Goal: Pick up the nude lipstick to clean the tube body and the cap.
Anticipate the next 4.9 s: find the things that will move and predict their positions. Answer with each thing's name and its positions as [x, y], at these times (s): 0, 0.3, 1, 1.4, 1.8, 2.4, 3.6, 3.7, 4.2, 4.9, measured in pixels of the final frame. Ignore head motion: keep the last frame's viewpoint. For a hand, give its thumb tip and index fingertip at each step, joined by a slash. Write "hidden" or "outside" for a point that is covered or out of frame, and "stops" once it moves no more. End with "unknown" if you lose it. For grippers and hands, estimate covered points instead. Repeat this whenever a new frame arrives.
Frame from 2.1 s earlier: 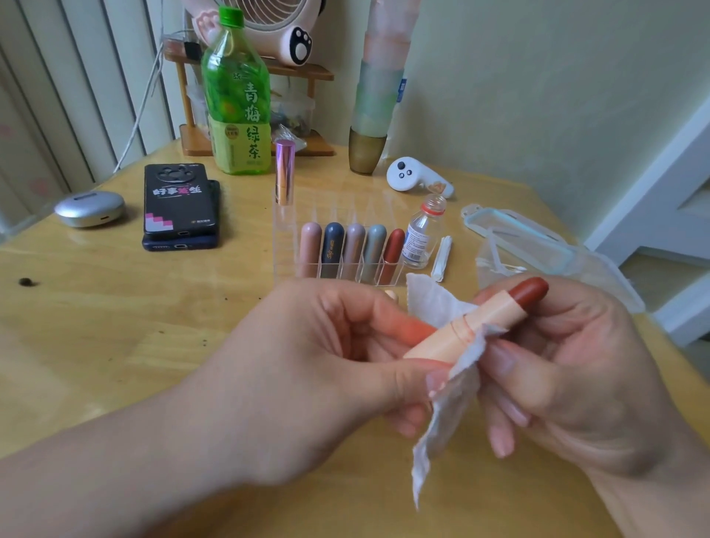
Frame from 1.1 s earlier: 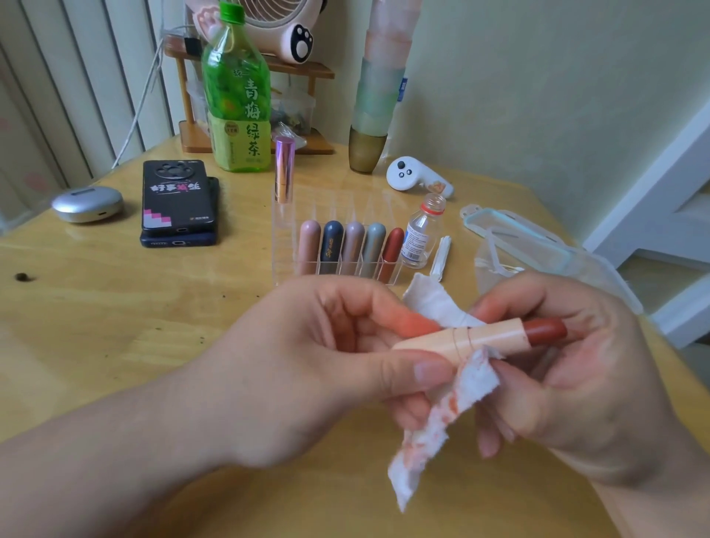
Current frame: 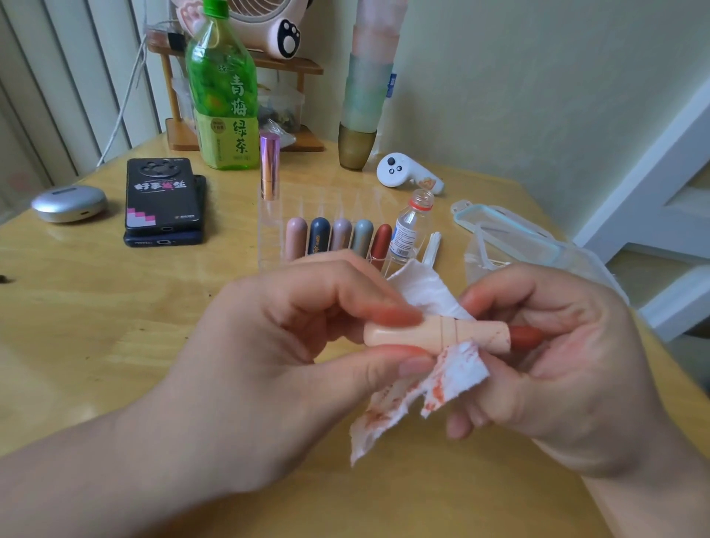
nude lipstick tube with red tip: [453, 335] [454, 332] [450, 335] [455, 338] [453, 328] [448, 326] [438, 329] [438, 330] [434, 333] [420, 340]
stained white wipe: [427, 372] [429, 370] [426, 362] [423, 368] [429, 361] [422, 361] [422, 370] [424, 369] [422, 381] [409, 387]
left hand: [423, 366]/[409, 322] [415, 346]/[406, 328] [407, 335]/[408, 332] [418, 334]/[407, 326] [418, 333]/[412, 313] [410, 353]/[409, 315] [414, 358]/[409, 312] [413, 356]/[411, 311] [431, 377]/[426, 330] outside/[337, 424]
right hand: [448, 377]/[466, 342] [439, 421]/[465, 339] [450, 381]/[469, 340] [448, 371]/[469, 332] [458, 363]/[473, 327] [456, 367]/[473, 329] [461, 364]/[472, 337] [461, 363]/[472, 335] [461, 369]/[468, 334] [448, 378]/[453, 342]

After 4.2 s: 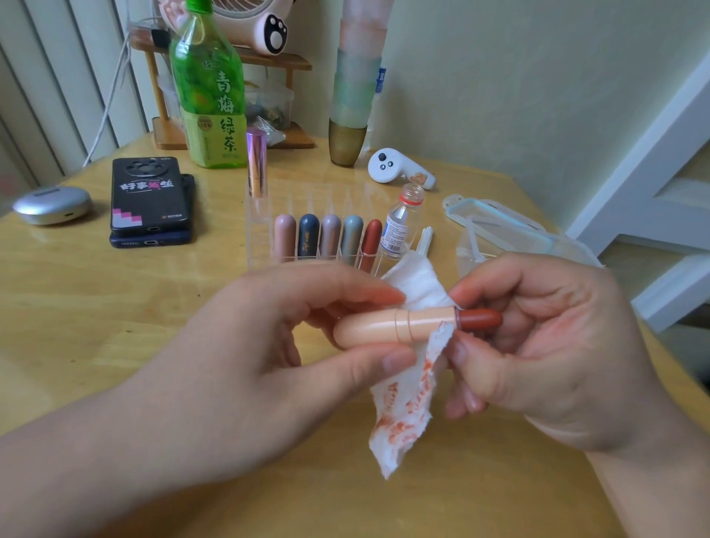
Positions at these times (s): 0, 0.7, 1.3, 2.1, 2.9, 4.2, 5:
nude lipstick tube with red tip: [416, 325] [404, 333] [388, 276] [311, 274] [313, 286] [308, 276] [308, 276]
nude lipstick cap: hidden hidden hidden [362, 298] [363, 299] hidden [370, 315]
stained white wipe: [408, 375] [396, 382] [416, 402] [449, 347] [380, 366] [436, 392] [479, 314]
left hand: [416, 371]/[412, 324] [391, 537]/[326, 421] [419, 357]/[405, 346] [329, 288]/[309, 289] [329, 315]/[308, 294] [422, 370]/[390, 358] [384, 333]/[401, 327]
right hand: [447, 362]/[453, 327] [435, 371]/[439, 334] [486, 311]/[415, 315] [449, 309]/[462, 319] [355, 322]/[379, 352] [407, 360]/[389, 353] [479, 290]/[520, 311]

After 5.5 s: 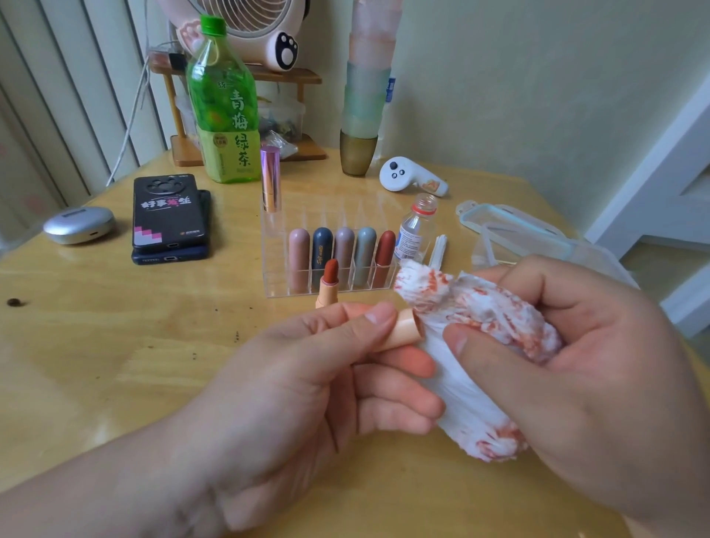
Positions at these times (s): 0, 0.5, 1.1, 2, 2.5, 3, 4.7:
nude lipstick cap: [395, 331] [390, 330] [384, 344] [389, 341] [404, 344] [387, 354] [394, 311]
stained white wipe: [472, 349] [469, 353] [467, 353] [469, 355] [480, 387] [452, 346] [496, 347]
left hand: [401, 316]/[427, 340] [397, 323]/[414, 345] [410, 307]/[398, 389] [424, 292]/[397, 359] [419, 382]/[416, 356] [415, 320]/[421, 382] [388, 309]/[428, 316]
right hand: [451, 339]/[476, 346] [429, 355]/[453, 327] [418, 371]/[469, 350] [408, 383]/[458, 336] [442, 338]/[411, 243] [417, 351]/[420, 238] [475, 311]/[437, 255]

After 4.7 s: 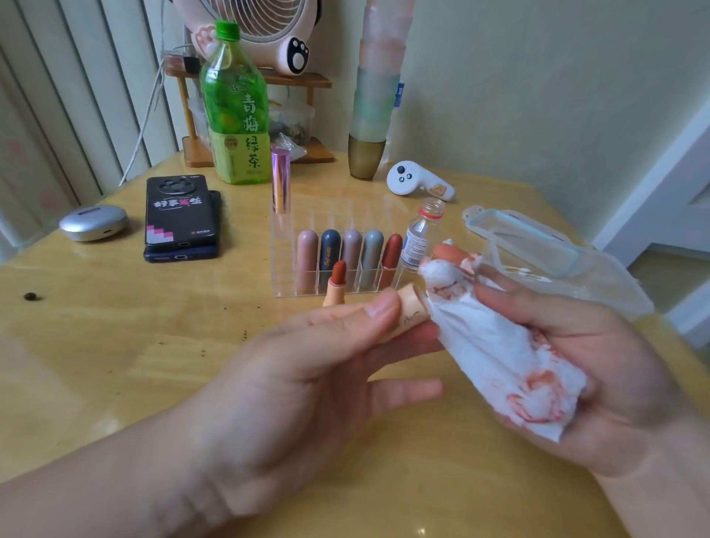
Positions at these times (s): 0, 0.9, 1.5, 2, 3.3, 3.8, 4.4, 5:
nude lipstick cap: [402, 312] [409, 376] [406, 354] [405, 357] [395, 335] [391, 326] [394, 332] [390, 327]
stained white wipe: [501, 349] [445, 448] stops
cotton swab: hidden [489, 349] [488, 339] [486, 333] [497, 311] [466, 332] [459, 354] [470, 337]
left hand: [396, 311]/[435, 319] [431, 379]/[434, 362] [423, 392]/[414, 358] [421, 387]/[418, 363] [400, 348]/[413, 341] [392, 330]/[411, 335] [393, 340]/[414, 333] [391, 338]/[409, 324]
right hand: [481, 315]/[444, 259] [438, 394]/[451, 337] [485, 342]/[497, 350] [483, 328]/[491, 336] [491, 309]/[503, 316] [461, 349]/[466, 347] [457, 362]/[475, 377] [469, 344]/[482, 361]

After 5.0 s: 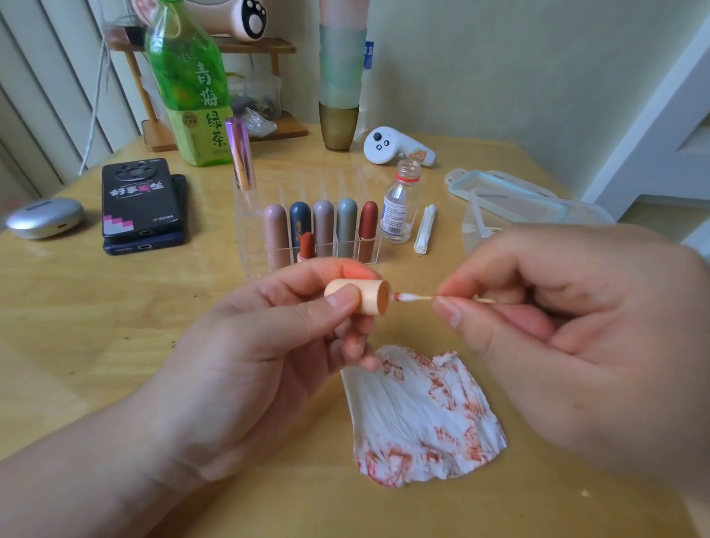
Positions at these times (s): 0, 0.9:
cotton swab: [444, 298] [424, 317]
right hand: [443, 306]/[457, 323] [428, 328]/[445, 345]

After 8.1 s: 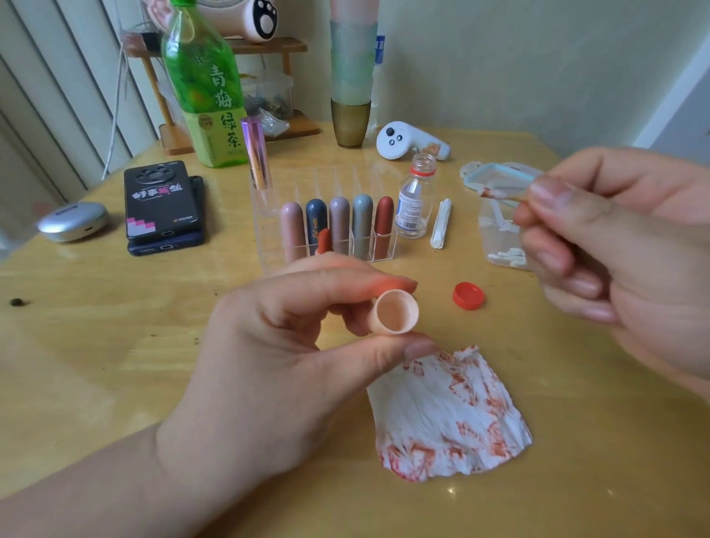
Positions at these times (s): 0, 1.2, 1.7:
cotton swab: [524, 199] [487, 223] [482, 225]
left hand: [423, 353]/[413, 296] [410, 315]/[401, 304] [410, 308]/[398, 296]
right hand: [536, 183]/[526, 225] [491, 231]/[497, 237] [483, 229]/[487, 239]

